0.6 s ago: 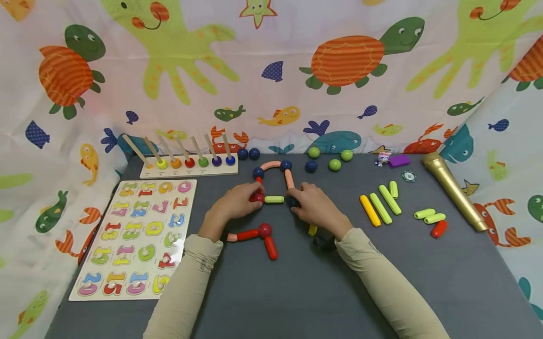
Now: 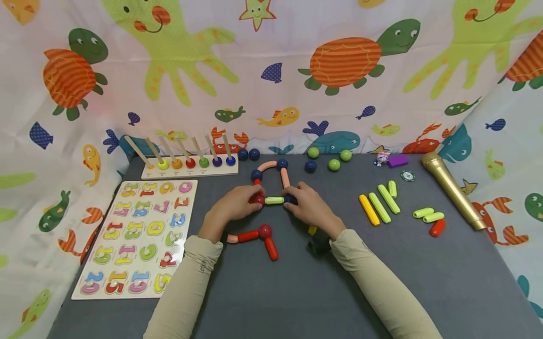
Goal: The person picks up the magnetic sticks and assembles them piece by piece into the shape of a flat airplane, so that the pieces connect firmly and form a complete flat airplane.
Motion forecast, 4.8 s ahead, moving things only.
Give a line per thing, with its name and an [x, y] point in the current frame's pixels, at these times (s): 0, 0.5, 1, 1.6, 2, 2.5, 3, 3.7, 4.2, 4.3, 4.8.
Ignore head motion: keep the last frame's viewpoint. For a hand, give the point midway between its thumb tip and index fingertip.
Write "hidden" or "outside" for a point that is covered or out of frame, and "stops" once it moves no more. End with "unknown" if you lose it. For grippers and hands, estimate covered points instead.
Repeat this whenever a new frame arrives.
flat assembly of pink and red magnetic sticks and balls: [271, 186] [266, 193] [266, 193] [255, 201] stops
dark blue magnetic ball: [311, 167] [311, 167] [311, 167] [309, 178] [281, 258] [270, 268] [270, 268] [270, 268] hidden hidden hidden
curved yellow magnetic stick: [312, 230] [312, 230] [312, 230] [312, 230] [312, 230] [304, 212] [287, 260] [286, 270] stops
left hand: [267, 201] [261, 199] [275, 234] [271, 233] [272, 231] [272, 231] [274, 232] [274, 236] [296, 276] stops
right hand: [284, 200] [298, 195] [319, 197] [305, 179] [284, 254] [302, 223] [292, 252] [291, 228] [245, 157] [243, 156] [250, 156]

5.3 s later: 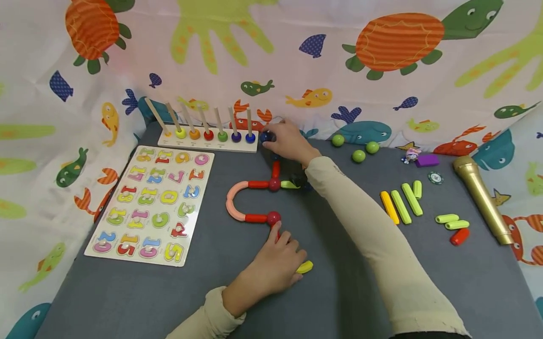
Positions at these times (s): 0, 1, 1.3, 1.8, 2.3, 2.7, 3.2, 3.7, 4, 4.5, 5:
dark blue magnetic ball: [271, 137] [314, 251] [315, 260] stops
long yellow magnetic stick: [389, 207] [389, 207] [389, 207] [389, 207] [389, 207] [389, 207] [389, 207] [382, 199] [335, 229] [317, 236] [317, 236]
right hand: [265, 141] [312, 234] [312, 187] [385, 194] [407, 210] [409, 207] [397, 206] [377, 207] [336, 228] [317, 204] [275, 141]

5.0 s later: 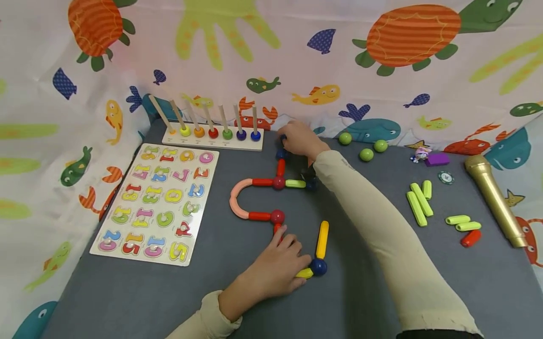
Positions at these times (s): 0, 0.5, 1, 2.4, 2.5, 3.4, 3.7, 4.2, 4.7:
dark blue magnetic ball: [281, 141] [324, 171] [324, 212] [314, 214] [314, 214] [314, 214] [314, 214] [312, 215] [309, 216]
short light green magnetic stick: [457, 219] [457, 219] [457, 219] [455, 212] [454, 215] [374, 206] [317, 199] [301, 207] [296, 217]
left hand: [307, 271] [334, 263] [337, 255] [331, 256] [332, 256] [331, 257] [329, 264] [325, 278] [326, 277]
right hand: [281, 139] [321, 170] [325, 208] [456, 213] [449, 212] [369, 196] [314, 195] [300, 206] [296, 219]

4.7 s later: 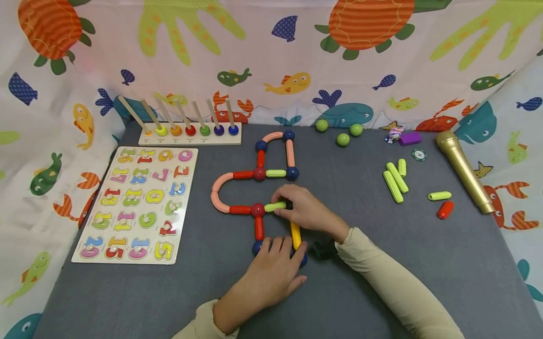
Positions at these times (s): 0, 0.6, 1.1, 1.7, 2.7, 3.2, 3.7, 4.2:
long light green magnetic stick: [393, 186] [393, 186] [393, 186] [361, 178] [315, 175] stops
long light green magnetic stick: [397, 177] [397, 177] [397, 177] [397, 177] [397, 176] [338, 201] [320, 207] [320, 207]
left hand: [308, 261] [309, 262] [310, 248] [307, 247] [307, 248] [307, 248] [305, 247] [309, 243]
right hand: [276, 208] [289, 205] [333, 177] [365, 184] [403, 184] [345, 205] [334, 193] [343, 144]

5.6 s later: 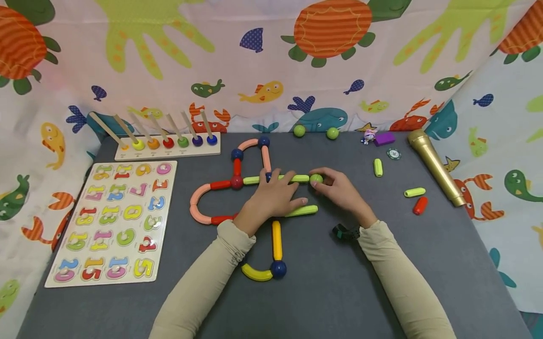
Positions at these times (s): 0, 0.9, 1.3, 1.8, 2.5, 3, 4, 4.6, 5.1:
long light green magnetic stick: [297, 178] [292, 183] [289, 186] [285, 184] stops
long light green magnetic stick: [302, 211] [300, 196] [301, 197] [302, 199] [303, 199] [303, 199] [303, 199] hidden hidden
green magnetic ball: [316, 180] [314, 188] [312, 192] stops
short light green magnetic stick: [415, 192] [415, 192] [415, 192] [415, 192] [369, 178] [328, 197] stops
green magnetic ball: [333, 134] [333, 134] [333, 134] [333, 134] [333, 134] [333, 134] [357, 199] [350, 204] [334, 216]
left hand: [305, 192] [297, 200] [299, 201] [299, 202] [301, 203] [300, 203] [303, 200] [333, 198] [331, 200]
right hand: [312, 178] [314, 184] [314, 187] [368, 172] [369, 181] [324, 194] [350, 197] [346, 203] [344, 200]

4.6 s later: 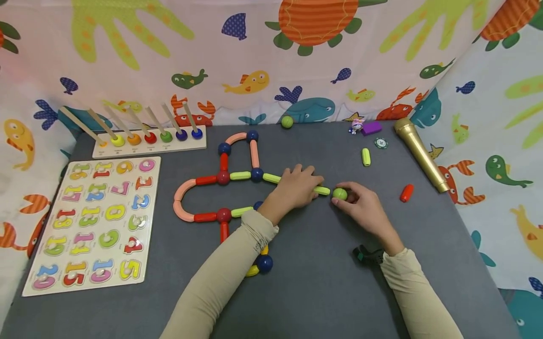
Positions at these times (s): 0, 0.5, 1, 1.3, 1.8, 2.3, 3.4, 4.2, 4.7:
green magnetic ball: [339, 195] [324, 208] [337, 199] [329, 198] stops
short light green magnetic stick: [366, 157] [366, 157] [366, 157] [366, 157] [355, 153] [307, 177] stops
green magnetic ball: [287, 122] [287, 122] [287, 122] [287, 122] [287, 122] [287, 122] [312, 135] [316, 167] [316, 167]
short red magnetic stick: [406, 193] [406, 193] [406, 193] [406, 193] [406, 193] [406, 193] [406, 193] [400, 194] [395, 194]
left hand: [322, 190] [321, 192] [318, 192] [316, 192] [297, 186] [297, 187] [306, 187] [311, 193] [314, 194]
right hand: [336, 194] [333, 191] [336, 204] [337, 187] [353, 154] [307, 177] [309, 136] [364, 161] [393, 187]

